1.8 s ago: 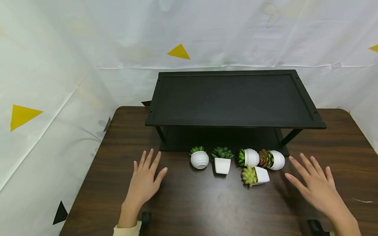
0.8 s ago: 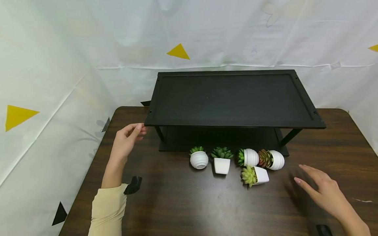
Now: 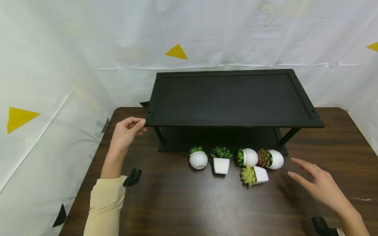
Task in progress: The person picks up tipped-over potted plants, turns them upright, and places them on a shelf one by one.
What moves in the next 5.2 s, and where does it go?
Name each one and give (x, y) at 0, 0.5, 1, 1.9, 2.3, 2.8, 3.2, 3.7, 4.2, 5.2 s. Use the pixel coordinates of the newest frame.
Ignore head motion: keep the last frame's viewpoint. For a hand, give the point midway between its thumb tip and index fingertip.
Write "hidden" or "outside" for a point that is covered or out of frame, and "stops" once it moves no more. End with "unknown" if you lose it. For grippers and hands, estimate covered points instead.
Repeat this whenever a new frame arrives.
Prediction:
reddish succulent in round white pot: (270, 159) (270, 159) (271, 158) (274, 158) (278, 160) (284, 161) stops
right hand: (287, 164) (276, 158) (272, 157) (275, 157) (279, 160) (283, 161) stops

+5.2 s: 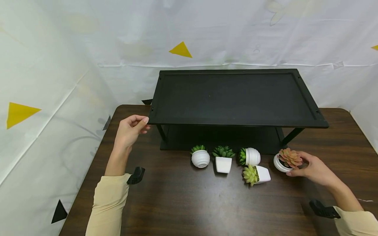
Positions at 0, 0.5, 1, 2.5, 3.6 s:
reddish succulent in round white pot: (287, 160) (294, 156) (301, 150) (292, 127) (259, 110)
right hand: (284, 161) (291, 157) (297, 153) (289, 133) (258, 116)

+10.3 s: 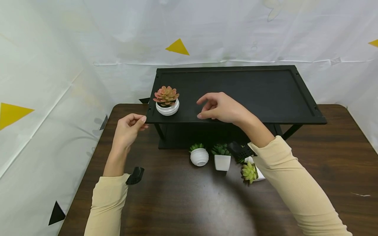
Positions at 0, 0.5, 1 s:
right hand: (200, 111) (206, 113) (216, 118)

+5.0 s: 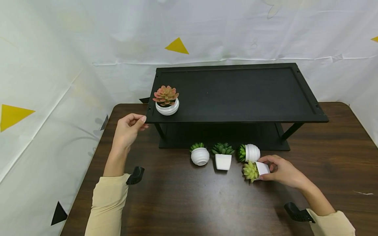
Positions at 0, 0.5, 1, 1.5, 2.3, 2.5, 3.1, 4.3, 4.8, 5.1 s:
yellow-green succulent in square white pot: (256, 170) (257, 170) (260, 170) (262, 169) (270, 168) (272, 166) (283, 165) stops
right hand: (256, 167) (258, 167) (261, 166) (266, 165) (275, 163) (277, 163) (285, 164) stops

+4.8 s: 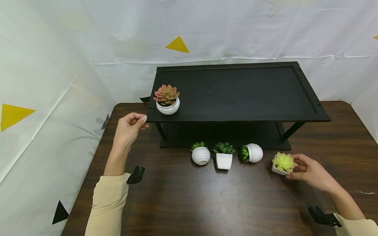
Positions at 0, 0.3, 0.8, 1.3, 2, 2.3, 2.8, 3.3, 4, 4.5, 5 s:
yellow-green succulent in square white pot: (283, 164) (284, 163) (288, 160) (290, 155) (287, 142) (280, 136) (269, 125) (255, 119) (242, 113) (235, 109) (227, 107)
right hand: (283, 164) (284, 163) (288, 159) (290, 156) (287, 143) (282, 138) (272, 127) (258, 121) (246, 114) (238, 111) (232, 108)

